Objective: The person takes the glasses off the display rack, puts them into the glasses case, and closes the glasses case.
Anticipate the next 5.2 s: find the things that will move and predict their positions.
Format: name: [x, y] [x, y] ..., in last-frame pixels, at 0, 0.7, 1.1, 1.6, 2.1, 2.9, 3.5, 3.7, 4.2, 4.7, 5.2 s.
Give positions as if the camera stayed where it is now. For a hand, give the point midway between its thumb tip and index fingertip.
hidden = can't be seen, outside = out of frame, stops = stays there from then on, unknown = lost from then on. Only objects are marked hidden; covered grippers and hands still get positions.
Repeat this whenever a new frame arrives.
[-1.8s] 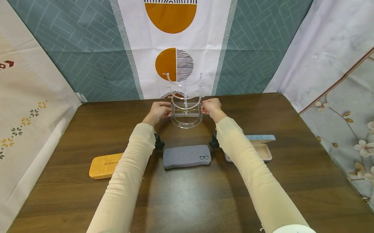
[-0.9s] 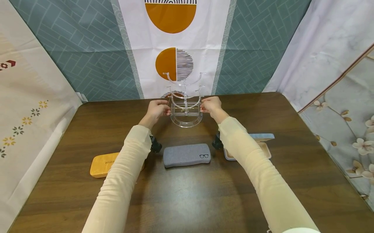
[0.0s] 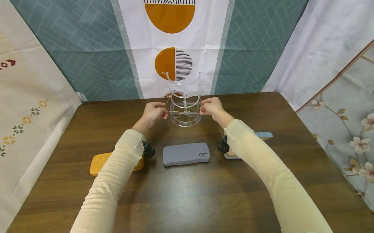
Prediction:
gold wire-rimmed glasses: [184, 115] [184, 118] [184, 121] [184, 125] [184, 127] [185, 133] stops
left hand: [164, 107] [164, 112] [164, 116] [164, 119] [163, 122] [163, 127] [164, 130] [164, 130] stops
right hand: [199, 105] [200, 110] [201, 112] [201, 115] [202, 118] [202, 122] stops

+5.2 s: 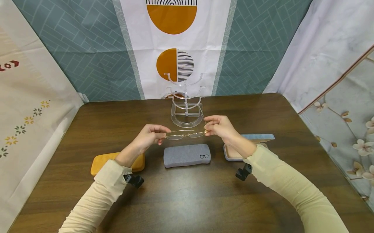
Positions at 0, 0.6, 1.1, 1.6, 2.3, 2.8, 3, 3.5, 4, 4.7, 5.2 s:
right hand: [203, 123] [203, 122] [203, 121] [202, 125] [201, 125] [200, 125] [199, 126] [197, 126] [198, 127] stops

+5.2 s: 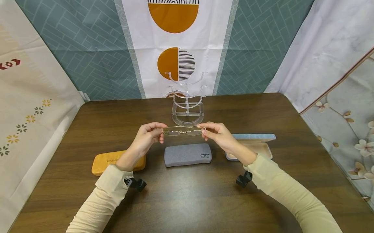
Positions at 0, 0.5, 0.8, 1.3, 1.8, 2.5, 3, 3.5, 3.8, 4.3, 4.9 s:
gold wire-rimmed glasses: [183, 132] [184, 133] [186, 133] [187, 134] [187, 135] [189, 135] [191, 136] [196, 137] [201, 137] [208, 140] [217, 141]
left hand: [163, 129] [165, 130] [166, 131] [167, 132] [168, 133] [169, 134] [172, 136] [178, 142] [183, 143] [190, 145] [200, 146]
right hand: [198, 129] [199, 129] [201, 129] [202, 130] [203, 132] [204, 140] [206, 141] [212, 141] [216, 142] [223, 145] [233, 145]

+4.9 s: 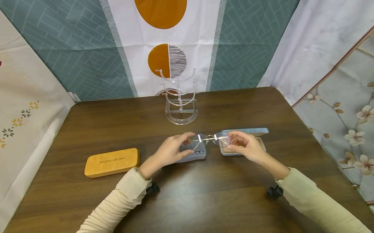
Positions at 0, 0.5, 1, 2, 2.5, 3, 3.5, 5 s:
gold wire-rimmed glasses: [210, 138] [217, 138] [223, 138] [235, 138] [238, 140] [243, 142] stops
left hand: [193, 144] [200, 143] [205, 143] [217, 142] [221, 144] [225, 146] stops
right hand: [226, 141] [234, 142] [240, 143] [251, 142] [255, 143] [259, 145] stops

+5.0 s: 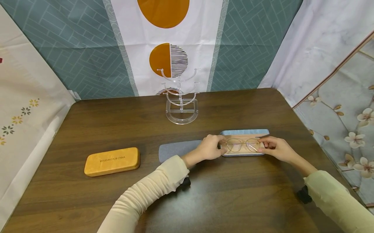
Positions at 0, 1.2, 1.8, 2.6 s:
left hand: [225, 145] [227, 133] [226, 137] [227, 146]
right hand: [258, 146] [264, 131] [262, 134] [261, 143]

